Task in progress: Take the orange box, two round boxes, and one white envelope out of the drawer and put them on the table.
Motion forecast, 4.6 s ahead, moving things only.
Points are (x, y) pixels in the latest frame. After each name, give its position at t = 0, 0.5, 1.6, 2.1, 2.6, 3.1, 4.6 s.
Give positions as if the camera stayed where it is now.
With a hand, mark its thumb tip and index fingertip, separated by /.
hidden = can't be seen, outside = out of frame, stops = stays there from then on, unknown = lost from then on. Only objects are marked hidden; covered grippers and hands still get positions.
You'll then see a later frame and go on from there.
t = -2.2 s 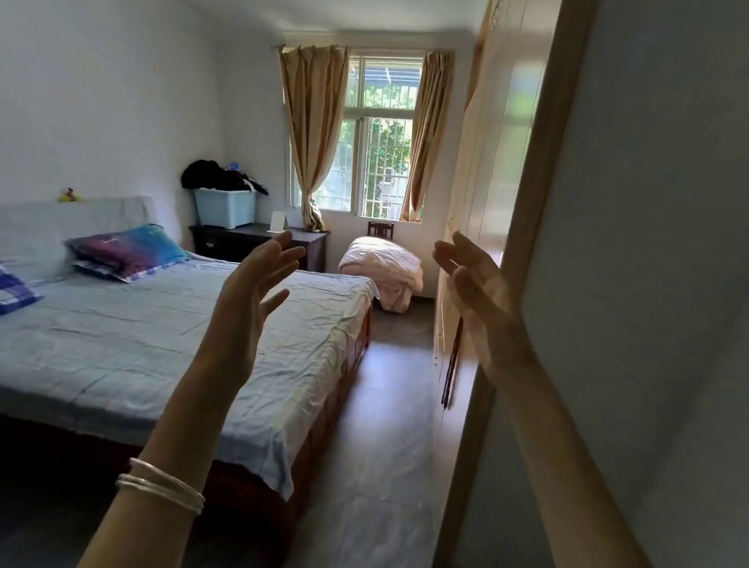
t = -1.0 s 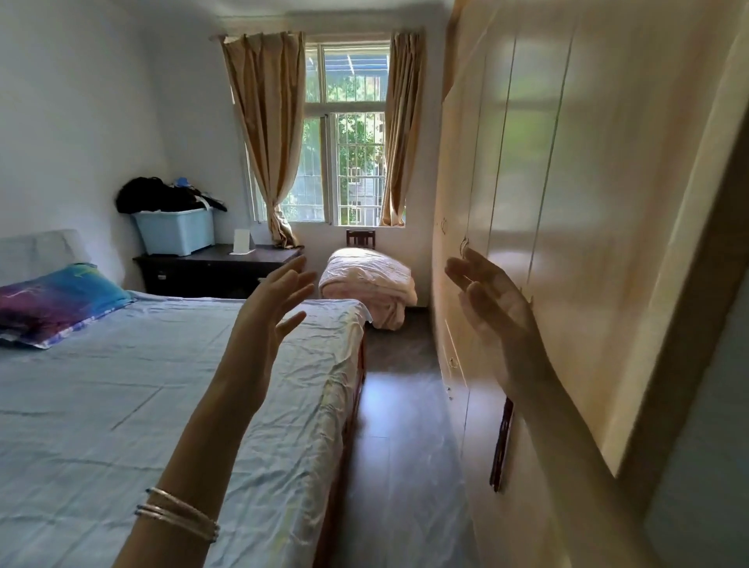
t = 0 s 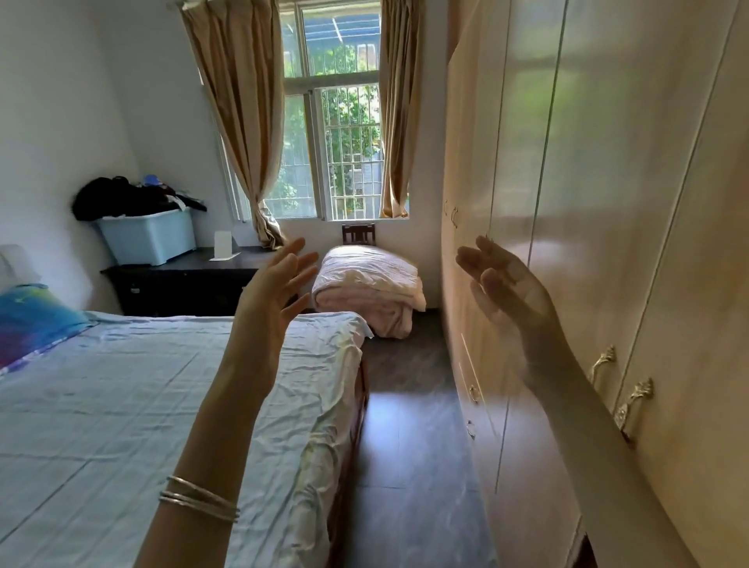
left hand: (293, 260)/(308, 235) (322, 206)/(330, 195) (382, 200)/(377, 196) (371, 202)/(375, 199) (373, 204)/(375, 201) (378, 195)/(377, 194) (328, 199)/(325, 198)
right hand: (486, 279)/(471, 239) (403, 209)/(416, 197) (418, 196)/(418, 193) (402, 199)/(405, 195) (396, 198)/(400, 196) (400, 194)/(399, 190) (341, 197)/(337, 194)

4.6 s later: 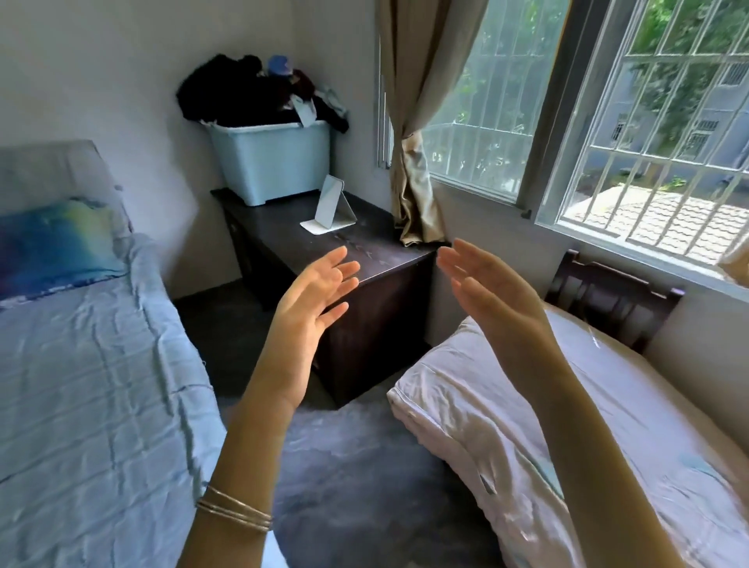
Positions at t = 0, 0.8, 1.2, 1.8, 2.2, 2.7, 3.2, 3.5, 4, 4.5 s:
left hand: (337, 275)/(353, 248) (269, 223)/(273, 209) (199, 187)/(204, 178) (196, 152)/(198, 146) (192, 158)/(193, 154) (164, 147)/(171, 144) (179, 167)/(186, 164) (214, 164)/(221, 162) (268, 193)/(275, 191) (269, 244)/(275, 249)
right hand: (455, 284)/(450, 243) (357, 217)/(346, 197) (284, 187)/(275, 172) (258, 154)/(249, 142) (247, 155)/(239, 146) (215, 146)/(212, 137) (217, 166)/(219, 163) (243, 164)/(245, 160) (279, 189)/(286, 188) (277, 251)/(282, 253)

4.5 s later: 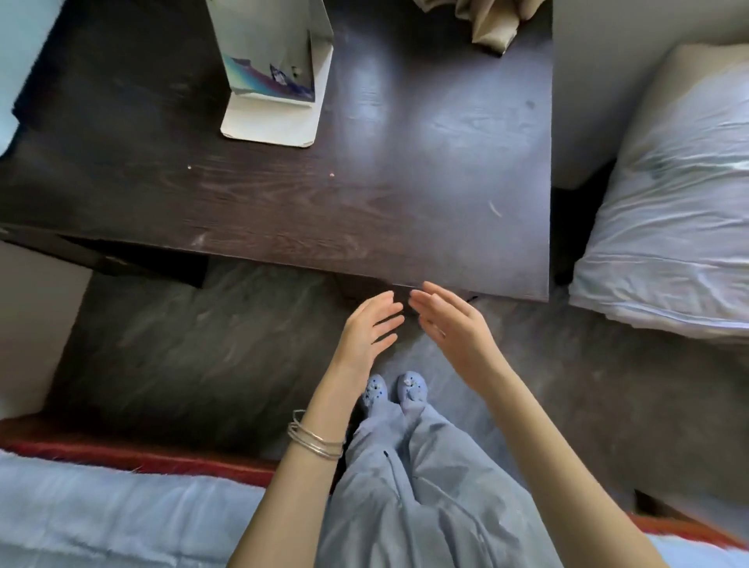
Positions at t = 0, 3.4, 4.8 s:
orange rectangular box: hidden (430, 321) (406, 349)
left hand: (385, 298)/(398, 292) (407, 328)/(407, 325) (386, 339)/(365, 338)
right hand: (426, 300)/(419, 285) (433, 335)/(431, 332) (419, 346)/(430, 334)

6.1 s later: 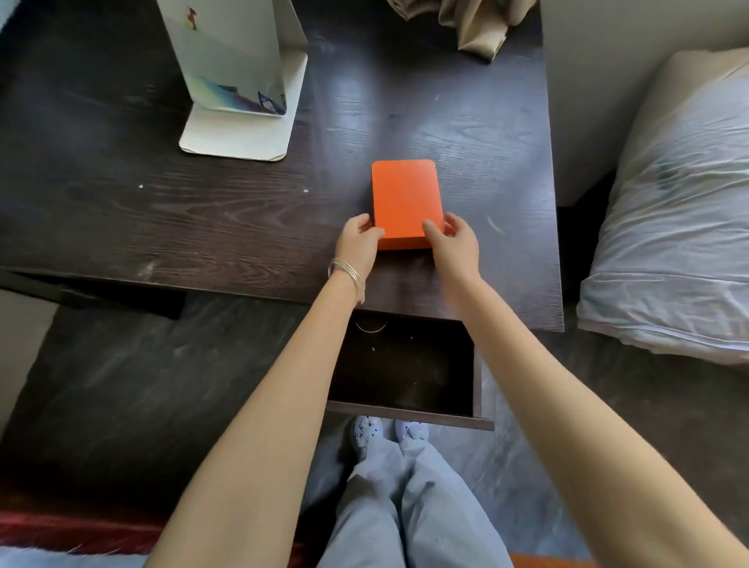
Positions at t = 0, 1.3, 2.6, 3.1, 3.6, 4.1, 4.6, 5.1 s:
round jar with plain gold lid: (371, 322) (373, 360) (337, 224) stops
round gold box with patterned lid: hidden hidden hidden hidden (402, 342) (377, 326) (378, 263) (379, 264)
left hand: (380, 232)/(371, 215) (372, 359)/(358, 346) (356, 335)/(371, 335) unknown
right hand: (424, 221)/(442, 213) (383, 355)/(390, 343) (390, 336)/(369, 331) unknown

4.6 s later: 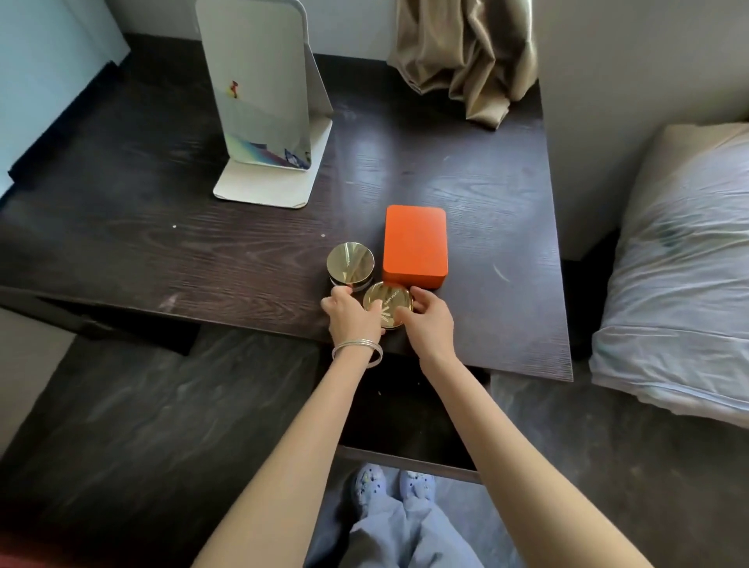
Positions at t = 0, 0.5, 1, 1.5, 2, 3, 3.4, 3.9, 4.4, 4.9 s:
dark wooden drawer: (398, 419) (397, 414) (400, 399) (415, 374) (392, 362) stops
left hand: (378, 299)/(356, 290) (397, 476)/(397, 489) (397, 453)/(390, 451) (404, 352)/(393, 346) (375, 396)/(363, 379) outside outside outside outside outside
right hand: (400, 309)/(412, 285) (406, 485)/(394, 488) (418, 461)/(409, 450) (420, 373)/(425, 363) (381, 398)/(380, 385) (6, 420)/(9, 399) outside outside outside outside

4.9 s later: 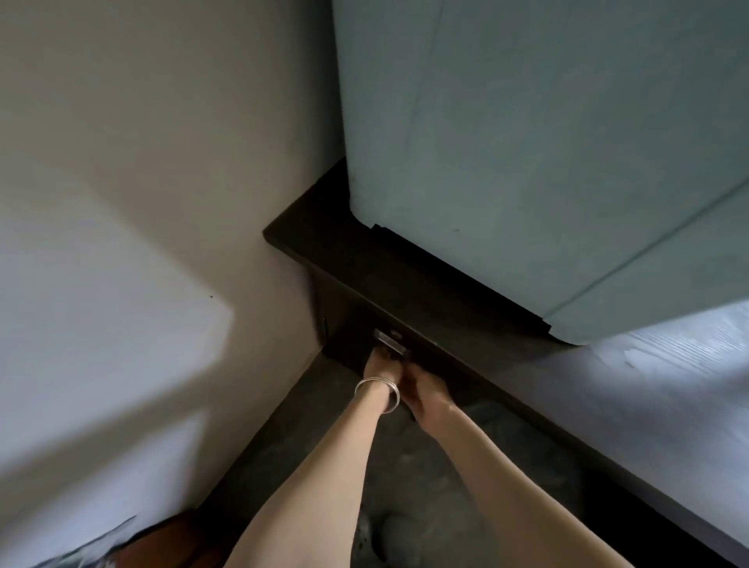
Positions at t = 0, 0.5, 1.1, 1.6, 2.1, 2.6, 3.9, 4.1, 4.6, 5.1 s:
dark wooden drawer with lock: (391, 342) (380, 346) (352, 398) (326, 419) (345, 402) stops
thin black makeup pencil: hidden hidden hidden (330, 440) hidden hidden (649, 422) (652, 379) (633, 372) (633, 372)
left hand: (395, 359)/(395, 353) (391, 366)/(395, 367) (343, 456)/(346, 444) (335, 503)/(336, 521) (336, 412)/(337, 409) (340, 416)/(343, 407) (694, 481)/(699, 463) (683, 426)/(672, 387) (569, 411)/(585, 400) (401, 431)/(396, 428)
right hand: (404, 366)/(394, 363) (397, 376)/(383, 373) (337, 461)/(322, 468) (334, 490)/(320, 495) (344, 429)/(348, 432) (357, 420)/(355, 421) (713, 515)/(705, 540) (697, 454)/(678, 447) (588, 437)/(578, 423) (425, 450)/(414, 435)

